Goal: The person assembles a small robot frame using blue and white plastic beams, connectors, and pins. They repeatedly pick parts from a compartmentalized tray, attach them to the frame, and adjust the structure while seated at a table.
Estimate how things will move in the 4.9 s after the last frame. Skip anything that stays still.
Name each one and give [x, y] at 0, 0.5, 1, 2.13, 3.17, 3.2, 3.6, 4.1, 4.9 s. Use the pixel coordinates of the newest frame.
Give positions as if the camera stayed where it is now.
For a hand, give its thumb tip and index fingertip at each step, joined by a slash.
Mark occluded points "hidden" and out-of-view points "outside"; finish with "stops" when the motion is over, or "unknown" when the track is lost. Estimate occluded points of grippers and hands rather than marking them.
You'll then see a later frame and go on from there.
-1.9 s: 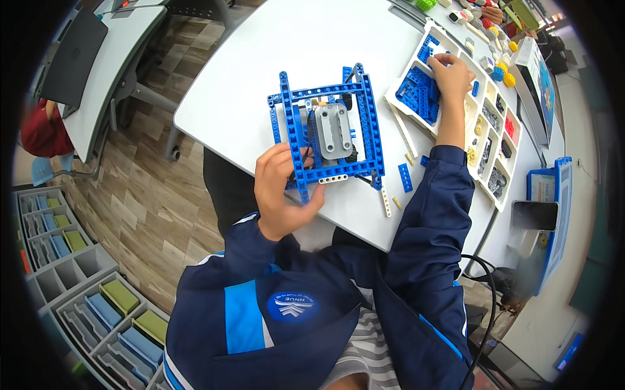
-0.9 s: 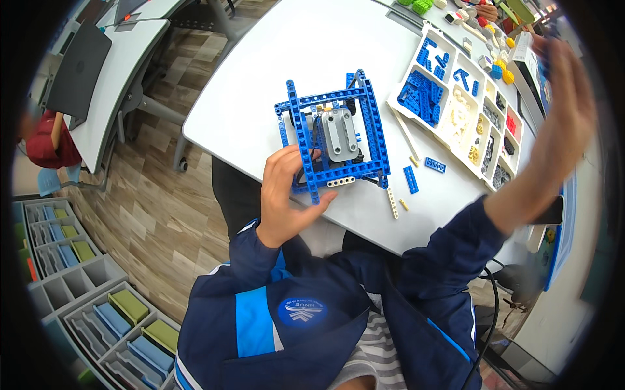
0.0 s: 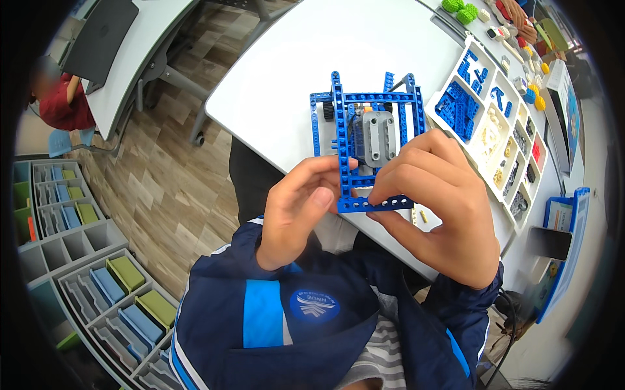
blue beam with holes: [375, 204] [371, 203] [358, 202] hidden hidden hidden hidden hidden hidden
long white beam: hidden hidden hidden [479, 125] [377, 204] [378, 204] [381, 223] [364, 238] [372, 202]
left hand: [331, 191]/[345, 158] [342, 207]/[351, 169] [334, 200]/[339, 167] [328, 204]/[337, 167] [332, 204]/[347, 168] [337, 205]/[347, 168] [324, 195]/[341, 168] [325, 194]/[322, 188] [323, 207]/[311, 190]
right hand: [389, 213]/[389, 200] [391, 215]/[392, 198] [373, 211]/[375, 194] [478, 119]/[485, 124] [389, 220]/[398, 200] [389, 220]/[400, 200] [431, 205]/[451, 181] [396, 283]/[417, 262] [438, 212]/[447, 205]

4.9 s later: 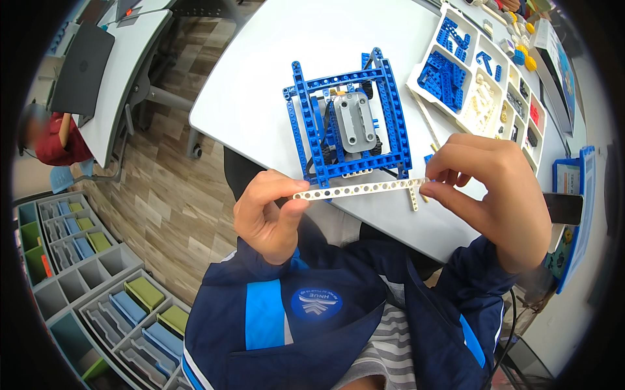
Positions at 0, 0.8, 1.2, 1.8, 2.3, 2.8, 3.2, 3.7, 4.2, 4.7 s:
long white beam: [359, 189] [354, 187] [360, 184] [360, 185] [360, 185] [361, 183] [361, 185] [361, 183] [361, 183] [500, 87]
left hand: [309, 202]/[296, 185] [298, 209]/[292, 187] [304, 207]/[296, 183] [304, 205]/[295, 183] [296, 206]/[290, 172] [293, 203]/[289, 154] [294, 199]/[300, 150] [291, 196]/[295, 149] [289, 205]/[298, 184] [341, 210]/[308, 152]
right hand: [433, 190]/[442, 182] [423, 185]/[415, 158] [428, 185]/[415, 158] [427, 185]/[415, 158] [426, 184]/[417, 160] [425, 180]/[417, 157] [422, 179]/[415, 159] [424, 182]/[417, 160] [417, 182]/[419, 172] [497, 85]/[498, 90]

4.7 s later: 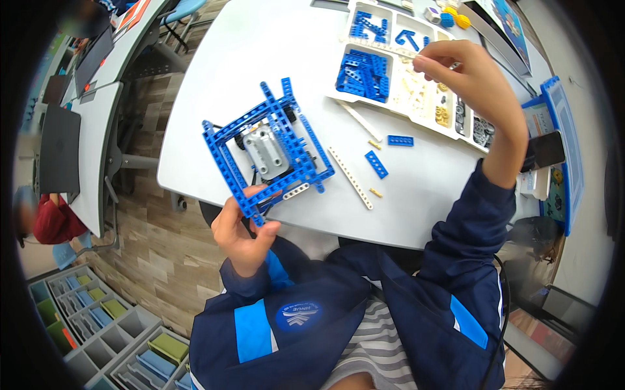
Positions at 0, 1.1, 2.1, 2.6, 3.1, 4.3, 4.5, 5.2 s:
long white beam: [406, 60] [356, 96] stops
small tan connector pin: [375, 145] hidden [370, 175] [340, 178] [341, 177] [337, 178] [339, 176] [348, 171]
left hand: [285, 230]/[252, 185] [288, 219]/[276, 203] [294, 216]/[284, 200] [309, 206]/[292, 193] [320, 195]/[300, 187] [289, 224]/[257, 229] [349, 254]/[320, 225] [336, 193]/[341, 162]
right hand: [411, 58]/[419, 62] [382, 131]/[382, 123] [374, 175]/[352, 167] [346, 179]/[338, 170] [352, 183]/[343, 175] [350, 186]/[329, 178] [355, 181]/[333, 173] [357, 190]/[328, 183]

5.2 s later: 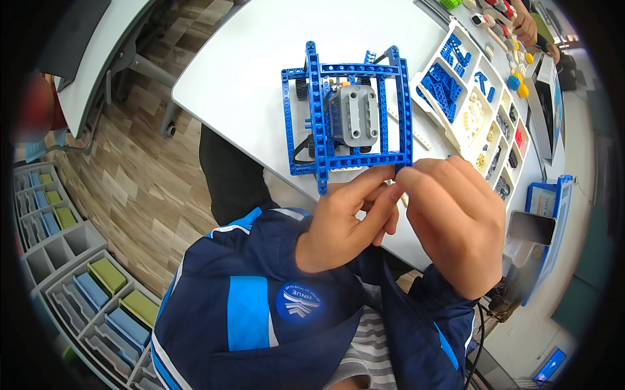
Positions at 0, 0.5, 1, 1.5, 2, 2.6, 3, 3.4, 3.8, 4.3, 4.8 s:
long white beam: [418, 136] [418, 136] [418, 136] [418, 136] [418, 136] [418, 136] [418, 136] [418, 136] [418, 136] [413, 130] [473, 190]
small tan connector pin: [405, 201] [405, 201] [405, 201] [405, 201] [388, 202] [350, 203] [338, 190] [336, 188] [346, 187] [318, 187] [327, 187]
left hand: [397, 192]/[409, 163] [396, 190]/[408, 164] [394, 189]/[406, 155] [375, 210]/[378, 162] [285, 192]/[294, 178] [342, 202]/[337, 178] [343, 202]/[337, 179] [341, 197]/[331, 177] [343, 198]/[329, 178] [325, 191]/[319, 171] [317, 183]/[312, 143]
right hand: [422, 199]/[413, 183] [424, 180]/[423, 149] [412, 183]/[420, 152] [423, 211]/[430, 204] [415, 201]/[416, 200] [366, 225]/[360, 195] [352, 197]/[351, 184] [348, 195]/[349, 185] [384, 195]/[383, 181] [419, 138]/[426, 132] [478, 180]/[480, 173]

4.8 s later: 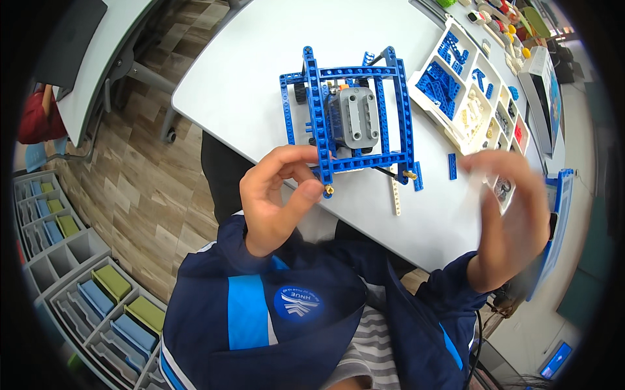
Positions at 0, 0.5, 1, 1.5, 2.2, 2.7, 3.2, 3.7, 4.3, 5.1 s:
long white beam: [473, 190] [343, 191] [351, 190] [360, 191] [365, 191] [369, 192] [377, 186] [377, 189] [380, 188] [373, 193]
left hand: [319, 187]/[313, 147] [286, 205]/[313, 137] [296, 202]/[314, 138] [297, 198]/[315, 139] [309, 196]/[313, 141] [314, 193]/[310, 142] [309, 193]/[314, 144] [305, 193]/[309, 145] [302, 194]/[309, 146] [310, 197]/[316, 152]
right hand: [478, 179]/[479, 173] [402, 203]/[400, 174] [406, 205]/[405, 175] [417, 203]/[415, 175] [406, 197]/[408, 179] [403, 194]/[406, 178] [430, 167]/[414, 164] [425, 167]/[399, 176] [429, 170]/[396, 170] [418, 187]/[405, 183]

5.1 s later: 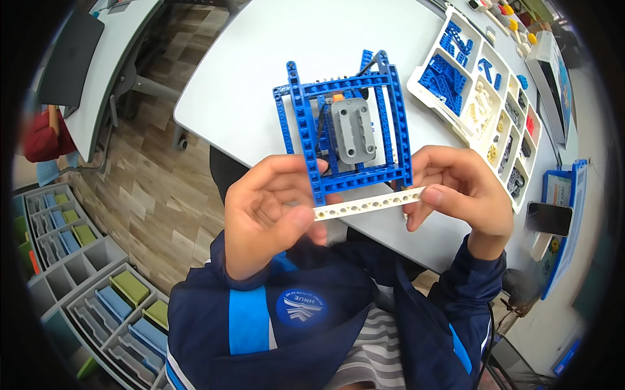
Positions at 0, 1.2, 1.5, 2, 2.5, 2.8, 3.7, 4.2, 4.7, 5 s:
long white beam: [369, 204] [371, 198] [368, 198] [367, 199] [371, 199] [370, 200] [369, 189] [381, 185] [365, 194] [361, 200]
left hand: [308, 207]/[315, 160] [297, 207]/[300, 156] [296, 204]/[296, 154] [296, 206]/[298, 157] [298, 207]/[299, 157] [298, 207]/[299, 157] [315, 196]/[318, 155] [324, 196]/[328, 153] [305, 199]/[304, 153] [298, 205]/[301, 158]
right hand: [421, 193]/[408, 188] [421, 191]/[415, 190] [417, 186]/[409, 184] [413, 187]/[394, 183] [419, 194]/[413, 185] [418, 191]/[412, 187] [417, 179]/[414, 176] [427, 176]/[417, 171] [415, 183]/[408, 181] [414, 192]/[406, 189]

